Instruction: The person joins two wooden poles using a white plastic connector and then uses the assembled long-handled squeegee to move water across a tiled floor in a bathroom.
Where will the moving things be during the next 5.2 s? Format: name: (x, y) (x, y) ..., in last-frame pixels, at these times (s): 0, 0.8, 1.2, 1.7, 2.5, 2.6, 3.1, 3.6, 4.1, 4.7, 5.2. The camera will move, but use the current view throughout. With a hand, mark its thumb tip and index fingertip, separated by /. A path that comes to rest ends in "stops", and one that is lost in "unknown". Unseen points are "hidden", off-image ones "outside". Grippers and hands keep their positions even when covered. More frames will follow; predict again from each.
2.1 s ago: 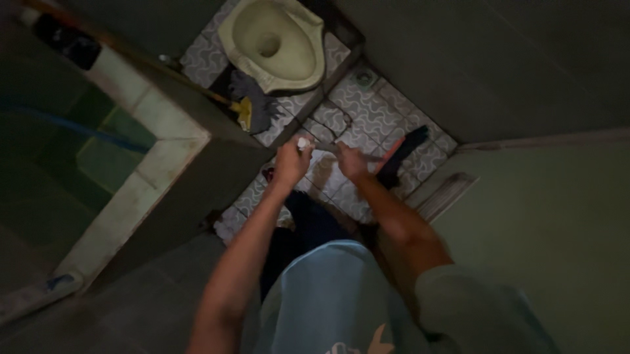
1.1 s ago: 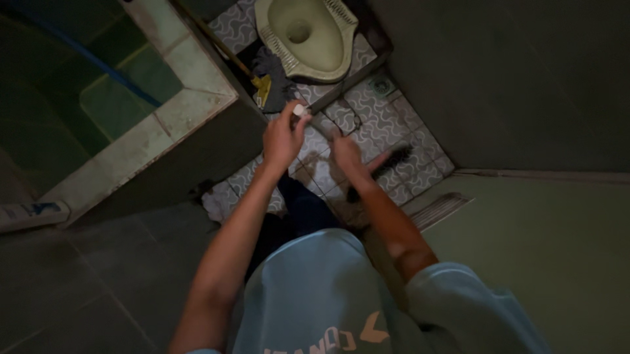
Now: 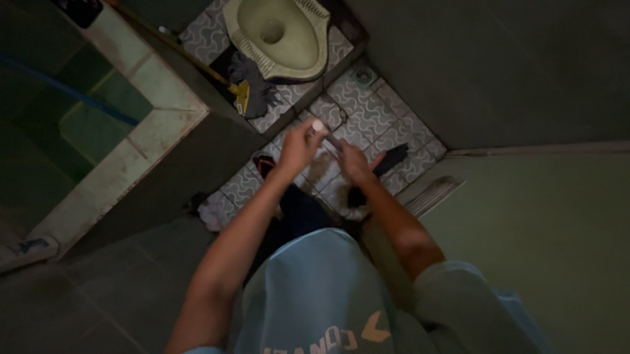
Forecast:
broom with red head and black bristles: (338, 145) (321, 153) (220, 193) (191, 253) (251, 220) (258, 208) (243, 234) (259, 216) (281, 176) (258, 261) (251, 256)
left hand: (325, 130)/(324, 124) (282, 154)/(282, 148) (249, 187)/(238, 174) (221, 231)/(217, 225) (285, 191)/(270, 189) (294, 181)/(278, 177) (270, 204)/(261, 202) (285, 191)/(274, 186) (308, 156)/(297, 151) (277, 226)/(271, 225) (274, 224)/(272, 223)
right hand: (340, 153)/(340, 144) (304, 117)/(307, 114) (188, 194)/(199, 194) (142, 291)/(145, 282) (288, 200)/(283, 194) (298, 190)/(291, 184) (268, 201)/(264, 197) (288, 185)/(285, 181) (303, 147)/(302, 140) (288, 234)/(278, 231) (284, 226)/(279, 220)

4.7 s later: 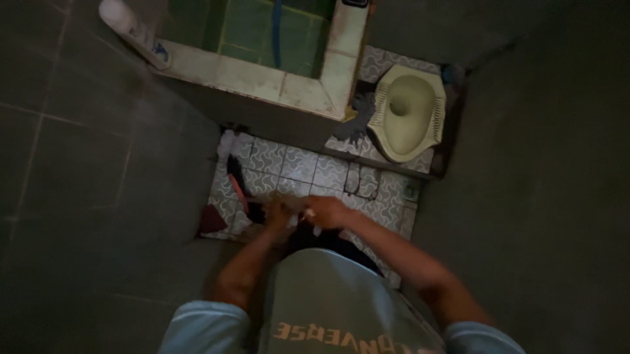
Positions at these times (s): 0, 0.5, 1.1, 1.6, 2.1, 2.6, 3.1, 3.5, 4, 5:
broom with red head and black bristles: (262, 200) (261, 191) (306, 219) (294, 224) (281, 230) (303, 211) (305, 217) (261, 224) (274, 209) (265, 237)
left hand: (294, 199)/(291, 194) (293, 195)/(292, 193) (335, 227)/(335, 226) (331, 226)/(328, 220) (318, 230)/(310, 222) (332, 221)/(323, 206) (326, 219)/(326, 211) (293, 228)/(288, 222) (305, 218)/(302, 212) (298, 233)/(293, 227)
right hand: (307, 215)/(303, 205) (311, 208)/(312, 200) (361, 245)/(360, 236) (358, 245)/(350, 233) (342, 240)/(342, 236) (350, 236)/(347, 231) (351, 238)/(356, 238) (309, 252)/(310, 245) (317, 246)/(320, 239) (309, 268)/(312, 260)

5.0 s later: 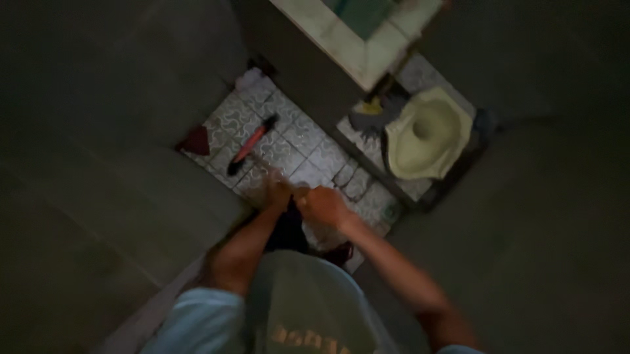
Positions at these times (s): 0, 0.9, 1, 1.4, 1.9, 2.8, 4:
broom with red head and black bristles: (266, 166) (313, 185) (317, 191) (280, 186) (258, 164) (299, 188) (320, 189)
left hand: (293, 180)/(290, 172) (328, 202)/(329, 194) (330, 207)/(331, 203) (302, 204)/(299, 197) (287, 180)/(278, 166) (328, 218)/(325, 207) (331, 199)/(330, 195)
right hand: (302, 202)/(306, 198) (360, 234)/(362, 226) (364, 239)/(366, 233) (342, 227)/(342, 219) (297, 198)/(302, 194) (359, 236)/(358, 228) (360, 228)/(360, 220)

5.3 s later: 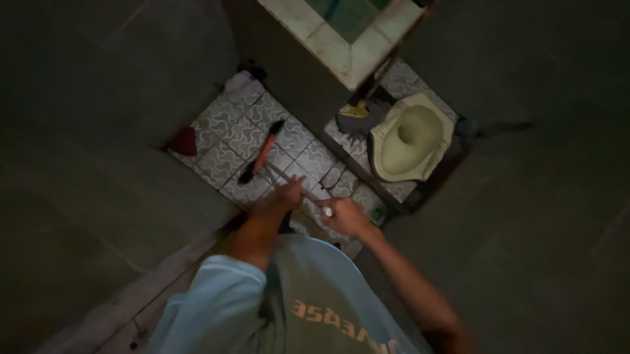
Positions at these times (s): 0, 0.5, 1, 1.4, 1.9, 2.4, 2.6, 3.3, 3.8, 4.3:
broom with red head and black bristles: (282, 175) (299, 185) (244, 177) (285, 172) (310, 179) (262, 164) (249, 151) (312, 181) (337, 181) (315, 133)
left hand: (306, 190)/(307, 173) (318, 199)/(319, 197) (269, 189)/(269, 185) (312, 184)/(312, 179) (326, 197)/(329, 188) (285, 180)/(286, 172) (276, 168)/(274, 159) (323, 194)/(326, 184) (332, 183)/(334, 180) (315, 142)/(314, 134)
right hand: (324, 216)/(316, 201) (337, 215)/(336, 206) (287, 213)/(278, 196) (335, 207)/(330, 194) (349, 212)/(347, 202) (307, 199)/(302, 185) (292, 189)/(285, 175) (337, 211)/(338, 199) (365, 190)/(367, 183) (362, 124)/(358, 121)

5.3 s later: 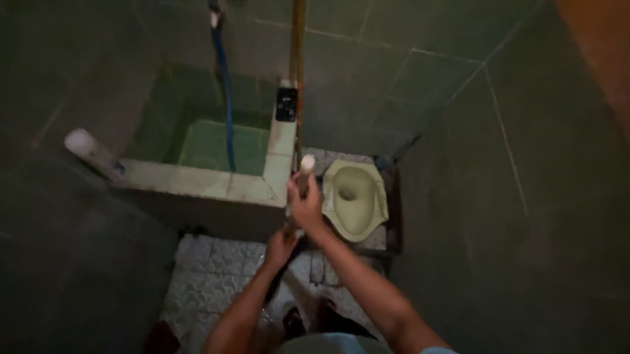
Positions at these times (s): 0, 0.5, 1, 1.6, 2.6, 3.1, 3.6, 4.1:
broom with red head and black bristles: (292, 218) (353, 171) (398, 133) (388, 112) (376, 107) (370, 110) (363, 191) (363, 191)
mop with yellow handle and gray head: (299, 98) (299, 98) (299, 98) (408, 80) (458, 77) (444, 99) (394, 121) (384, 85)
left hand: (296, 232)/(295, 222) (335, 183)/(339, 169) (338, 148)/(337, 139) (354, 122)/(333, 107) (358, 149)/(352, 141) (350, 152)/(348, 143) (333, 141)/(329, 131) (338, 151)/(333, 142)
right hand: (293, 185)/(296, 179) (367, 136)/(369, 132) (391, 117)/(391, 115) (364, 119)/(365, 118) (359, 117)/(368, 114) (354, 125)/(365, 118) (363, 118)/(363, 105) (336, 79)/(333, 80)

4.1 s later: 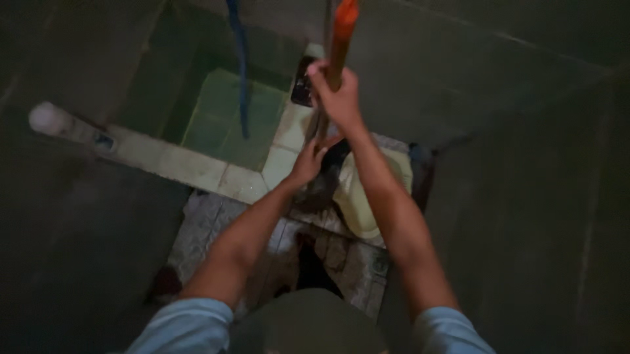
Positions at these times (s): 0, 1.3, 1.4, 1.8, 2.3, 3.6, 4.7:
mop with yellow handle and gray head: (324, 120) (258, 335) (266, 337) (275, 333) (261, 338) (287, 331) (257, 297)
left hand: (325, 149)/(321, 137) (269, 257)/(260, 249) (271, 260)/(263, 250) (289, 258)/(297, 259) (284, 263)/(286, 267) (328, 287)/(317, 270) (299, 272)/(293, 263)
right hand: (314, 71)/(312, 72) (292, 300)/(287, 302) (304, 310)/(297, 302) (365, 315)/(327, 308) (339, 311)/(336, 304) (343, 305)/(342, 299) (319, 293)/(320, 291)

